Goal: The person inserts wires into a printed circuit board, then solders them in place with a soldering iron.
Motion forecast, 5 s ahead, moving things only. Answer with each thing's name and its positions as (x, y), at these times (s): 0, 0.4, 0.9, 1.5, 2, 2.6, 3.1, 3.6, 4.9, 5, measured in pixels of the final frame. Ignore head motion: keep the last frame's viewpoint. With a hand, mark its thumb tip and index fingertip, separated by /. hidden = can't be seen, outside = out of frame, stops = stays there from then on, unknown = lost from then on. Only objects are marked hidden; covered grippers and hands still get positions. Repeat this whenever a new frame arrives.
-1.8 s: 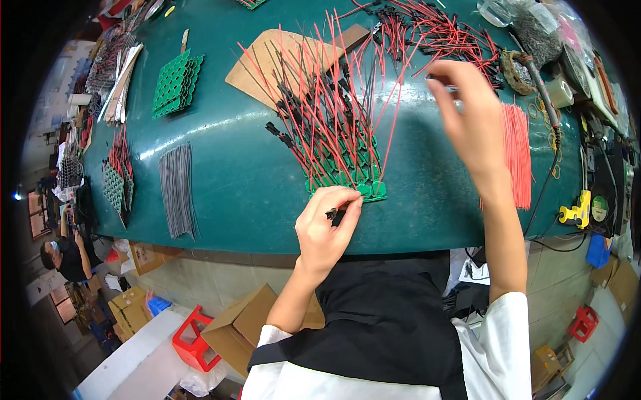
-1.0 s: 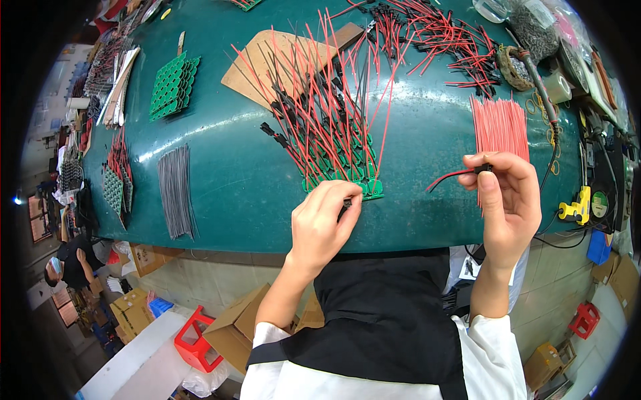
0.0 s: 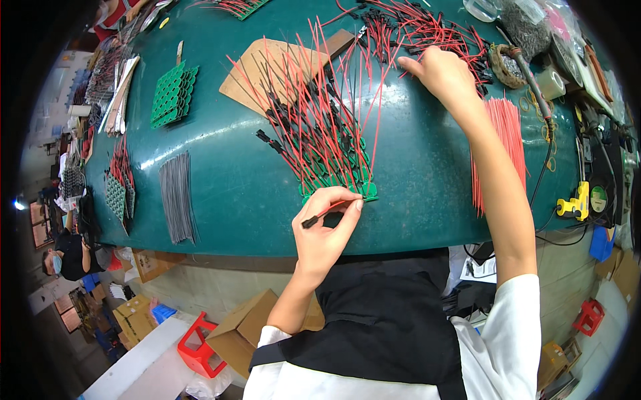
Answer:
red and black connector lead: (330, 210) (349, 213) (363, 207) (351, 204) (362, 180) hidden hidden hidden hidden hidden
red and black connector lead: hidden (416, 114) (441, 152) (465, 148) (429, 188) (301, 215) (311, 207) (335, 200) (302, 215) (315, 210)
red and black connector lead: hidden hidden hidden (425, 140) (425, 140) (425, 140) (431, 160) (436, 197) (430, 172) (427, 188)
left hand: (360, 206)/(355, 196) (364, 198)/(358, 194) (368, 196)/(362, 198) (364, 197)/(362, 200) (373, 187)/(358, 177) (339, 209)/(335, 202) (335, 202)/(332, 197) (343, 199)/(337, 196) (323, 203)/(317, 197) (326, 204)/(318, 198)
right hand: (412, 60)/(430, 66) (422, 129)/(429, 136) (447, 163)/(442, 168) (468, 174)/(456, 175) (437, 217)/(433, 207) (409, 184)/(428, 176) (436, 183)/(447, 186) (439, 225)/(446, 227) (438, 198)/(446, 199) (435, 217)/(442, 219)

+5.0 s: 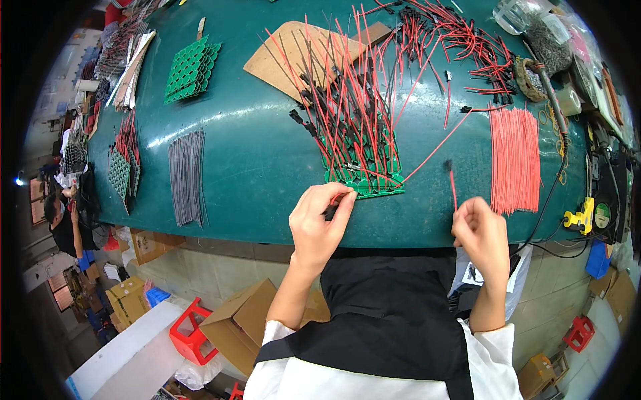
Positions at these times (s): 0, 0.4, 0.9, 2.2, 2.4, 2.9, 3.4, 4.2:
red and black connector lead: (453, 187) (414, 217) (301, 203) hidden hidden hidden hidden hidden
small bunch of black wires: hidden hidden hidden hidden hidden hidden (193, 193) (278, 203)
small bunch of red wires: hidden hidden hidden hidden hidden hidden (541, 167) (449, 209)
left hand: (349, 194)/(343, 187) (366, 220)/(358, 202) (333, 201)/(325, 188) (345, 187)/(331, 176) (328, 189)/(319, 183) (197, 191)/(193, 195) (189, 192)/(193, 188) (313, 205)/(308, 196)
right hand: (455, 217)/(461, 219) (408, 251)/(416, 245) (407, 215)/(405, 200) (520, 172)/(525, 169) (522, 167)/(527, 166) (524, 166)/(530, 170) (519, 183)/(522, 167) (394, 205)/(398, 196)

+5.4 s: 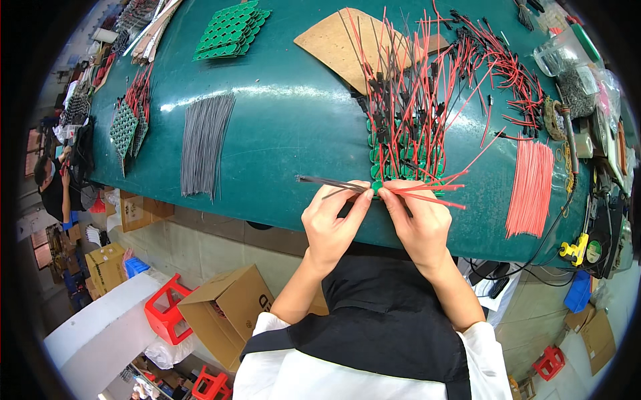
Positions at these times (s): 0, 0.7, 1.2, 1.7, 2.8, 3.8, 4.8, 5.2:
small bunch of black wires: (335, 184) (354, 140) (332, 177) (342, 189) (347, 187) (358, 195) (358, 203) (356, 195)
small bunch of red wires: (424, 193) (418, 170) (451, 177) (445, 179) (447, 175) (472, 191) (461, 186) (458, 185)
left hand: (367, 193)/(362, 184) (363, 188)/(361, 173) (374, 196)/(371, 187) (380, 194)/(376, 186) (382, 194)/(377, 186) (385, 200)/(384, 190) (392, 195)/(392, 186) (393, 195)/(391, 186)
right hand: (385, 193)/(392, 187) (384, 191)/(394, 173) (402, 188)/(415, 186) (400, 191)/(411, 185) (403, 190)/(412, 188) (430, 197)/(436, 191) (420, 191)/(430, 188) (420, 190)/(430, 186)

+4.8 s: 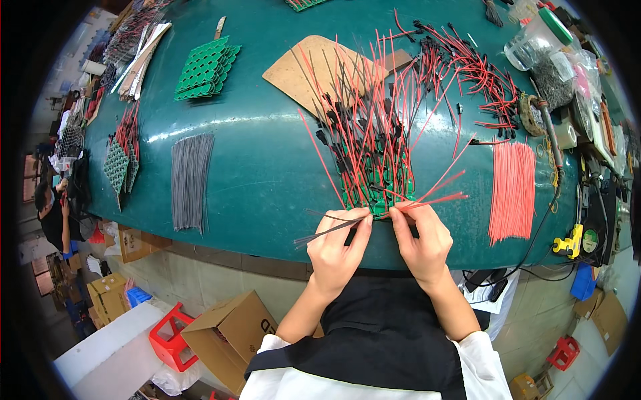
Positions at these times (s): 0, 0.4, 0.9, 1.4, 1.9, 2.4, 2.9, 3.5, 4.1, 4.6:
brown fibreboard sheet: (322, 75) (322, 75) (322, 75) (322, 75) (322, 75) (322, 75) (322, 75) (322, 75) (322, 71) (276, 51)
small bunch of black wires: (333, 229) (330, 222) (340, 234) (349, 223) (357, 187) hidden hidden hidden hidden hidden
small bunch of red wires: (433, 201) (430, 200) (398, 195) (491, 209) (511, 194) hidden hidden hidden hidden hidden
left hand: (366, 218)/(364, 210) (366, 217)/(362, 209) (368, 217)/(364, 209) (370, 215)/(367, 209) (370, 211)/(365, 182) (298, 211)/(294, 197) (190, 197)/(184, 189) (265, 116)/(271, 90) (278, 86)/(289, 69) (228, 72)/(234, 53)
right hand: (393, 211)/(402, 208) (393, 210)/(401, 205) (388, 214)/(392, 195) (452, 215)/(461, 201) (514, 204)/(517, 195) (437, 227)/(439, 213) (429, 192)/(421, 174) (421, 166)/(422, 173) (424, 180)/(423, 179) (418, 188)/(417, 178)

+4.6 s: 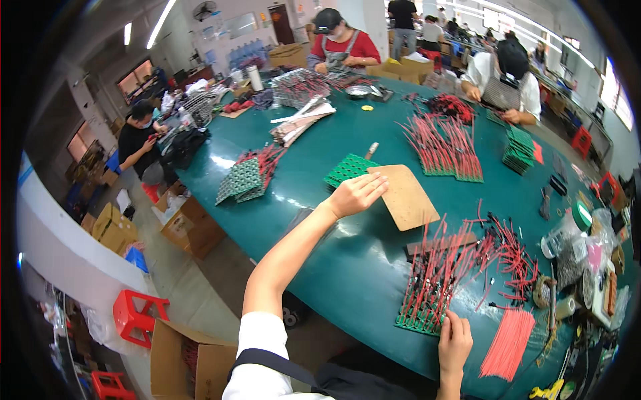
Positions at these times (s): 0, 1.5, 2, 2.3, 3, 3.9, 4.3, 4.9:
green circuit board panel with wires: (424, 309) (424, 309) (413, 300) (406, 295) (390, 281) (399, 298) (403, 306) (408, 309)
brown fibreboard sheet: (405, 197) (430, 355) (422, 302) (419, 303) (387, 304) (399, 303) (392, 308) (397, 311)
left hand: (374, 192)/(385, 183) (387, 355)/(393, 329) (400, 297)/(400, 284) (392, 299)/(395, 290) (369, 307)/(375, 294) (394, 328)/(400, 321) (383, 325)/(411, 297) (396, 328)/(411, 294)
right hand: (447, 321)/(449, 314) (453, 364)/(457, 363) (448, 302)/(450, 303) (448, 298)/(438, 292) (422, 276)/(413, 270) (440, 286)/(421, 290) (435, 282)/(415, 288) (380, 270)/(385, 268)

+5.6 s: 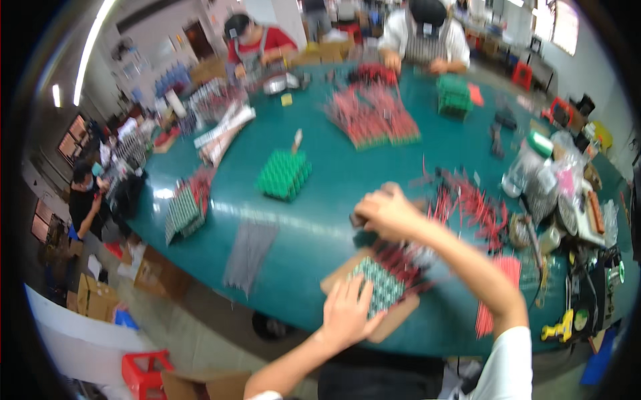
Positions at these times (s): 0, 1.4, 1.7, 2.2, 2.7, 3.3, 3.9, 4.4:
long dark brown bar: (396, 212) (404, 243) stops
soldering iron: (534, 243) hidden hidden (530, 231) (543, 248) (498, 284) (405, 333) (433, 327)
thin solder wire: hidden hidden hidden hidden hidden hidden (388, 351) (352, 327)
left hand: (386, 310)/(373, 282) (396, 303)/(381, 271) (358, 303)/(341, 278) (213, 292)/(205, 288) (222, 296)/(225, 299) (260, 321)/(261, 320) (389, 355)/(387, 351) (356, 334)/(348, 326)
right hand: (374, 226)/(366, 215) (531, 247)/(526, 234) (541, 259)/(536, 250) (534, 259)/(531, 252) (551, 251)/(546, 246) (542, 264)/(547, 259) (395, 351)/(392, 348) (425, 333)/(432, 322)

